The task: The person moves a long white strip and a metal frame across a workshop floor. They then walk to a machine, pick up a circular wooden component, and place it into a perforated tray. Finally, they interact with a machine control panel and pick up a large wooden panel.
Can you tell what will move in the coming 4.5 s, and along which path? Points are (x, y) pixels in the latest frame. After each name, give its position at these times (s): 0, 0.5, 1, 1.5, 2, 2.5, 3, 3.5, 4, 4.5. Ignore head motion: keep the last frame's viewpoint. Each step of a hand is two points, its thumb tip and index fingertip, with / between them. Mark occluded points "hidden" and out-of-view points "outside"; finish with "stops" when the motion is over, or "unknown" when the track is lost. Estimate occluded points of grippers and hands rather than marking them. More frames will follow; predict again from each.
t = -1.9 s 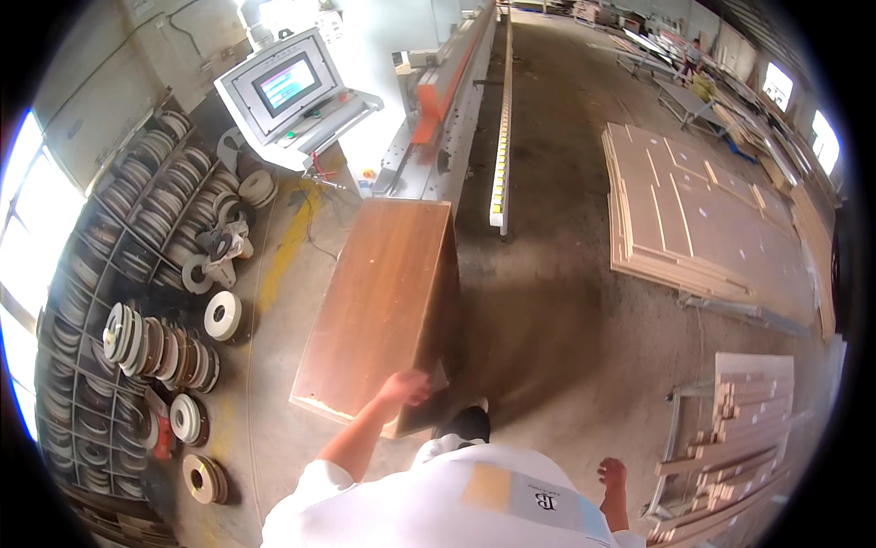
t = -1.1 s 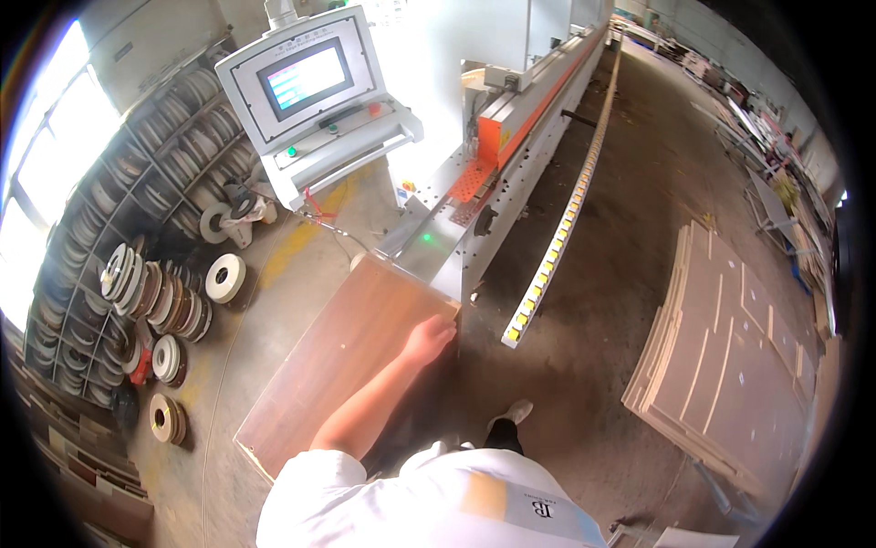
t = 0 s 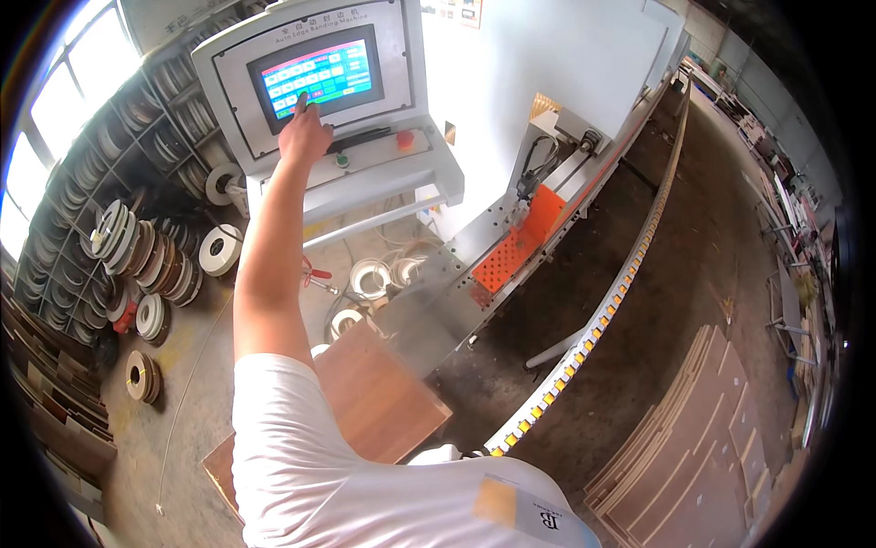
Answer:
left hand: (325, 127)/(315, 108) (330, 129)/(324, 111) (356, 113)/(349, 96) (362, 161)/(359, 143) (340, 276)/(340, 283) (340, 301)/(336, 308) (345, 153)/(340, 126) (357, 148)/(349, 121) (369, 155)/(368, 138) (311, 294)/(307, 285)
right hand: (546, 491)/(545, 491) (550, 473)/(546, 475) (543, 482)/(543, 483) (547, 478)/(547, 478) (544, 477)/(546, 475) (541, 468)/(538, 469) (536, 493)/(537, 492) (535, 497)/(536, 497) (535, 494)/(536, 492) (545, 483)/(544, 480)

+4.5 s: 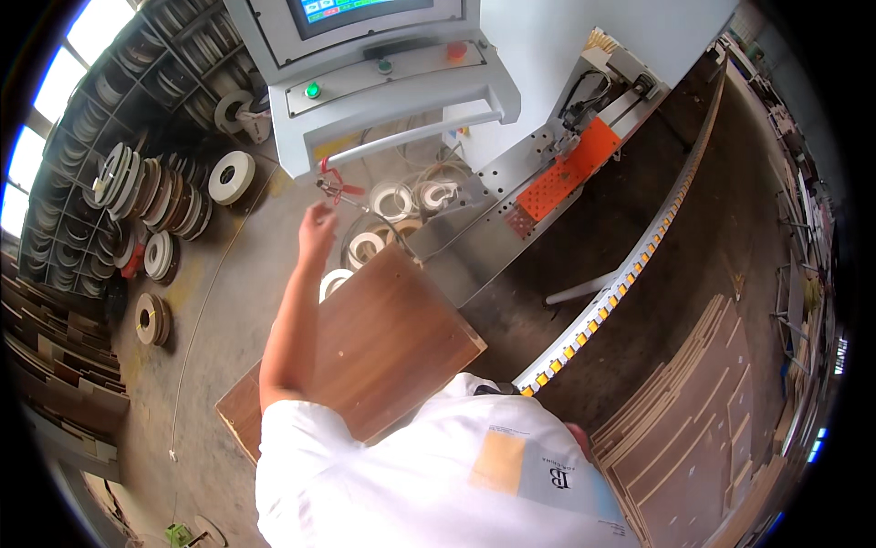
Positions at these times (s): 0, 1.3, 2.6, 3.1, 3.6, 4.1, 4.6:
metal air blow gun with hose: (337, 190) (540, 469) (590, 444) (632, 402) (680, 362) (592, 391) (572, 395)
left hand: (338, 212)/(333, 202) (514, 456)/(513, 437) (572, 434)/(557, 432) (618, 404)/(606, 408) (671, 367)/(661, 372) (577, 390)/(569, 399) (548, 395)/(538, 399)
right hand: (560, 427)/(559, 424) (524, 504)/(522, 500) (544, 525)/(538, 523) (556, 522)/(552, 520) (545, 533)/(540, 531) (550, 523)/(547, 520) (552, 504)/(548, 503)

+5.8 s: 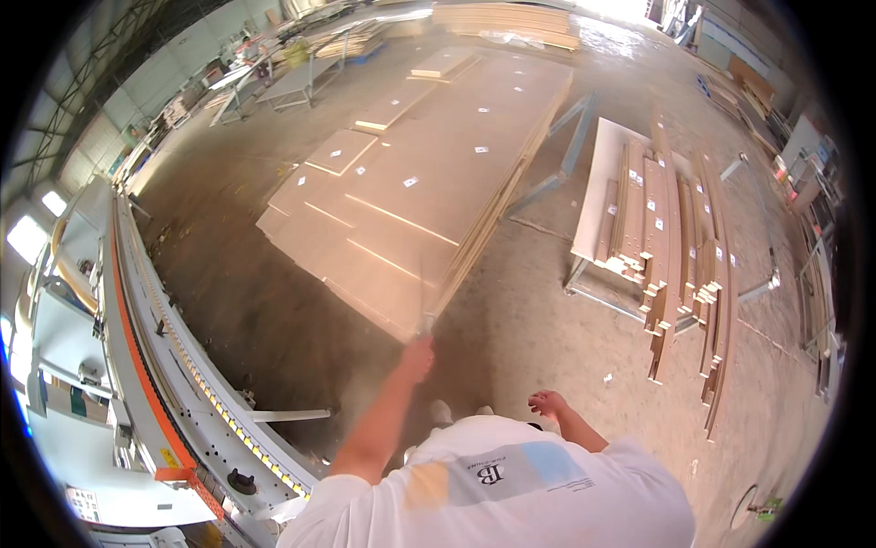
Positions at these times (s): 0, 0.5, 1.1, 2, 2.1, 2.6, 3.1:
metal air blow gun with hose: (424, 326) (455, 264) (470, 286) (432, 379) (427, 353) (364, 336) (362, 484)
left hand: (429, 333)/(429, 348) (463, 274)/(464, 284) (469, 298)/(462, 303) (431, 380)/(430, 390) (425, 358)/(430, 371) (368, 342)/(380, 354) (373, 491)/(370, 500)
right hand: (529, 401)/(529, 402) (558, 467)/(553, 466) (531, 471)/(530, 470) (541, 435)/(540, 437) (542, 436)/(540, 437) (547, 414)/(545, 413) (522, 389)/(522, 391)

